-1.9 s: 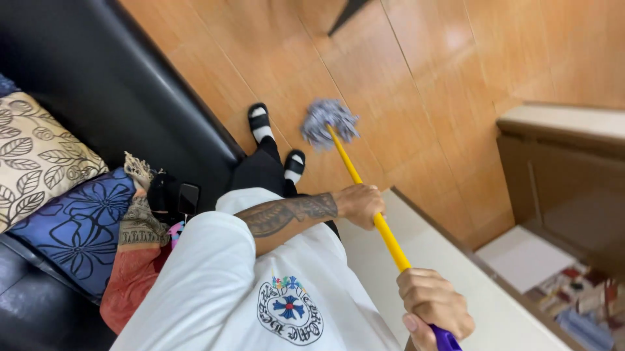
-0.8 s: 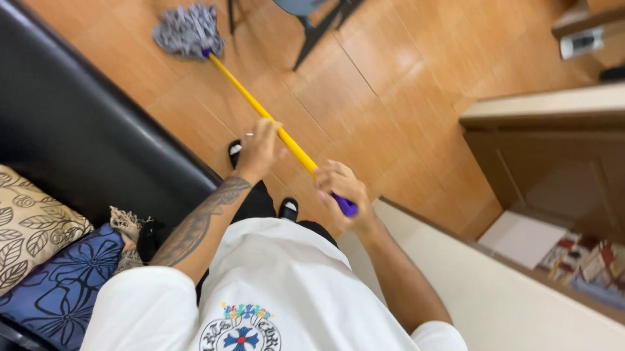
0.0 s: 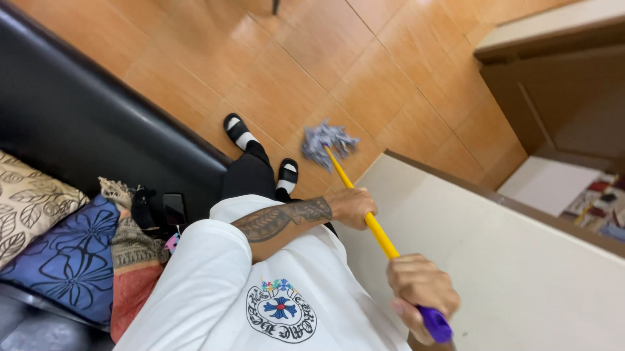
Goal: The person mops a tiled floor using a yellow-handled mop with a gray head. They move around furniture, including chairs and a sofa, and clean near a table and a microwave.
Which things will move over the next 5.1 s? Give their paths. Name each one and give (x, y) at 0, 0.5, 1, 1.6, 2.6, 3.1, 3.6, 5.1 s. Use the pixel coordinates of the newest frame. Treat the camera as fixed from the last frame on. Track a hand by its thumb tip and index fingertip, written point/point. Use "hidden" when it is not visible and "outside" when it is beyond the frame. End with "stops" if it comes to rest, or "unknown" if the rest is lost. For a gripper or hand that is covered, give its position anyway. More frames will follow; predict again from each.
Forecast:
yellow-handled mop with gray head: (353, 189) (159, 23) (327, 154) (310, 90) (407, 107) (378, 227) (346, 300) outside
left hand: (362, 220)/(360, 219) (225, 95)/(191, 50) (356, 185)/(343, 181) (310, 123)/(313, 116) (353, 146)/(377, 118) (317, 241)/(321, 226) (286, 275)/(288, 279) (261, 314)/(268, 305)
right hand: (383, 293)/(405, 296) (211, 103)/(219, 108) (397, 291)/(410, 291) (349, 195)/(353, 203) (368, 177)/(370, 179) (339, 321)/(337, 331) outside outside

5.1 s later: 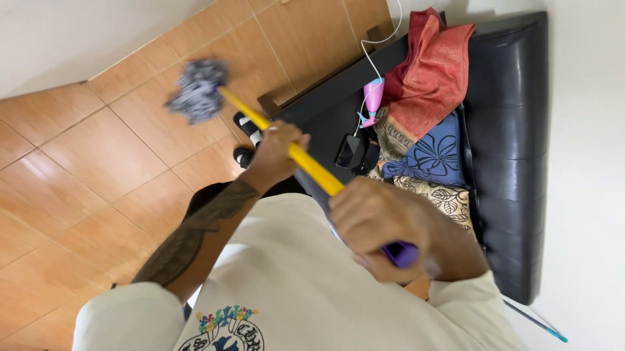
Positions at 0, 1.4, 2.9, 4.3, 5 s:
yellow-handled mop with gray head: (270, 129) (207, 173) (172, 273) outside outside
left hand: (308, 139)/(294, 149) (248, 174)/(248, 168) (225, 231)/(221, 230) (332, 310)/(328, 306) (244, 312)/(235, 313)
right hand: (360, 248)/(388, 240) (291, 258)/(305, 252) outside outside outside

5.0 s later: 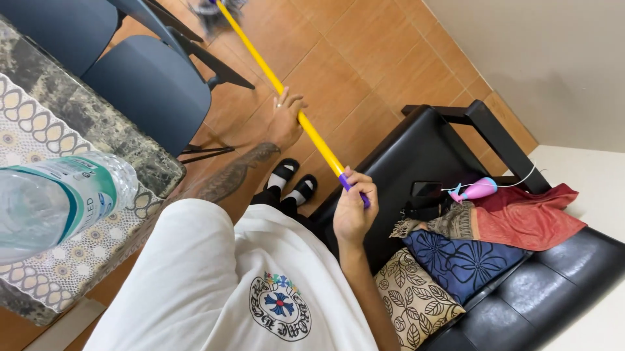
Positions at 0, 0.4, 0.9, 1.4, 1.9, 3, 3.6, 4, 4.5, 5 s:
yellow-handled mop with gray head: (275, 83) (328, 138) (358, 172) (282, 17) (272, 23) (295, 107) (242, 50) (348, 178) (363, 114) (345, 169)
left hand: (300, 119)/(305, 107) (358, 177)/(345, 168) (371, 217)/(371, 216) (300, 78)/(293, 46) (302, 65)/(287, 69) (314, 160)/(314, 156) (255, 100)/(255, 67) (355, 223)/(345, 216) (348, 139)/(365, 114) (324, 183)/(344, 169)
right hand: (355, 191)/(354, 191) (396, 258)/(395, 255) (387, 289)/(395, 292) (301, 80)/(301, 86) (284, 84)/(286, 98) (333, 198)/(335, 201) (269, 121)/(268, 119) (365, 316)/(378, 317) (356, 179)/(354, 174) (310, 256)/(310, 257)

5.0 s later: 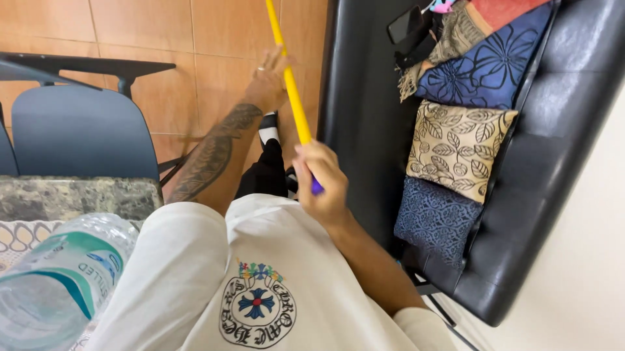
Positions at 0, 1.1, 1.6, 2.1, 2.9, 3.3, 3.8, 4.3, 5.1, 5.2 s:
yellow-handled mop with gray head: (281, 51) (332, 181) (318, 261) (293, 268) (266, 267) (252, 268) (246, 265) (253, 294) (255, 321) (265, 349)
left hand: (288, 92)/(294, 60) (322, 194)/(328, 164) (326, 268)/(326, 258) (311, 279)/(307, 273) (286, 250)/(285, 249) (271, 252)/(266, 252) (271, 241)/(267, 241) (282, 271)/(282, 271) (280, 289)/(282, 279) (300, 320)/(295, 308)
right hand: (299, 161)/(299, 162) (324, 223)/(323, 227) outside outside outside outside outside outside outside outside

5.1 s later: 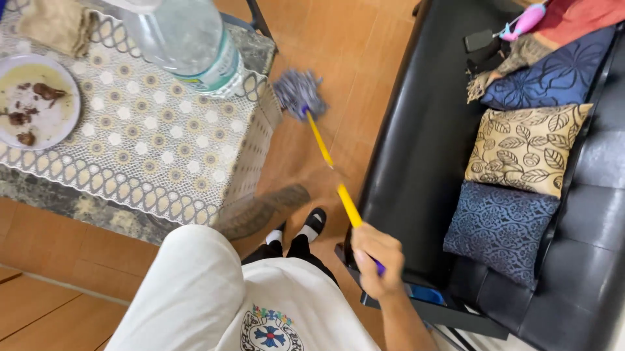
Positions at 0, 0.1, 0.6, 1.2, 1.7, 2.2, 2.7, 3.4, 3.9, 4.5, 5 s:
yellow-handled mop with gray head: (330, 164) (335, 191) (305, 245) (287, 151) (269, 260) (268, 217) (324, 333) (349, 252) (318, 306) (307, 337) (340, 279)
left hand: (339, 197)/(344, 186) (356, 227)/(352, 217) (333, 260)/(333, 258) (297, 196)/(307, 164) (300, 276)/(302, 273) (283, 227)/(286, 211) (327, 335)/(326, 325) (312, 292)/(316, 265) (321, 318)/(337, 290) (304, 349)/(310, 345) (300, 309)/(314, 280)
right hand: (359, 252)/(360, 256) (374, 292)/(381, 294) (336, 340)/(335, 339) (294, 231)/(290, 234) outside (275, 341)/(279, 345) outside (342, 289)/(341, 289) outside outside (301, 326)/(306, 331)

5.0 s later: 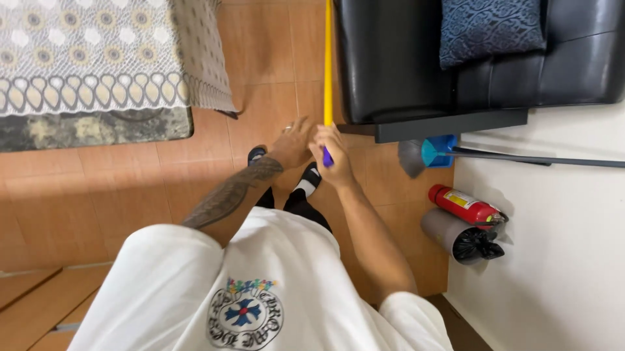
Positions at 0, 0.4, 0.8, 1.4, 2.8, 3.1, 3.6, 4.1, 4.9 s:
yellow-handled mop with gray head: (328, 73) (355, 188) (329, 148) (304, 73) (367, 198) (326, 142) (294, 69) (333, 296) (346, 305)
left hand: (310, 153)/(311, 120) (365, 217)/(374, 208) (334, 187)/(338, 180) (301, 125)/(313, 92) (356, 230)/(357, 226) (317, 166)/(318, 162) (269, 100)/(284, 73) (289, 298)/(291, 300) (302, 287)/(306, 284)
right hand: (311, 144)/(317, 145) (411, 305)/(416, 307) (367, 256)/(375, 260) (319, 155)/(318, 147) (457, 340)/(461, 332) (348, 249)/(359, 261) (278, 152)/(279, 156) outside outside

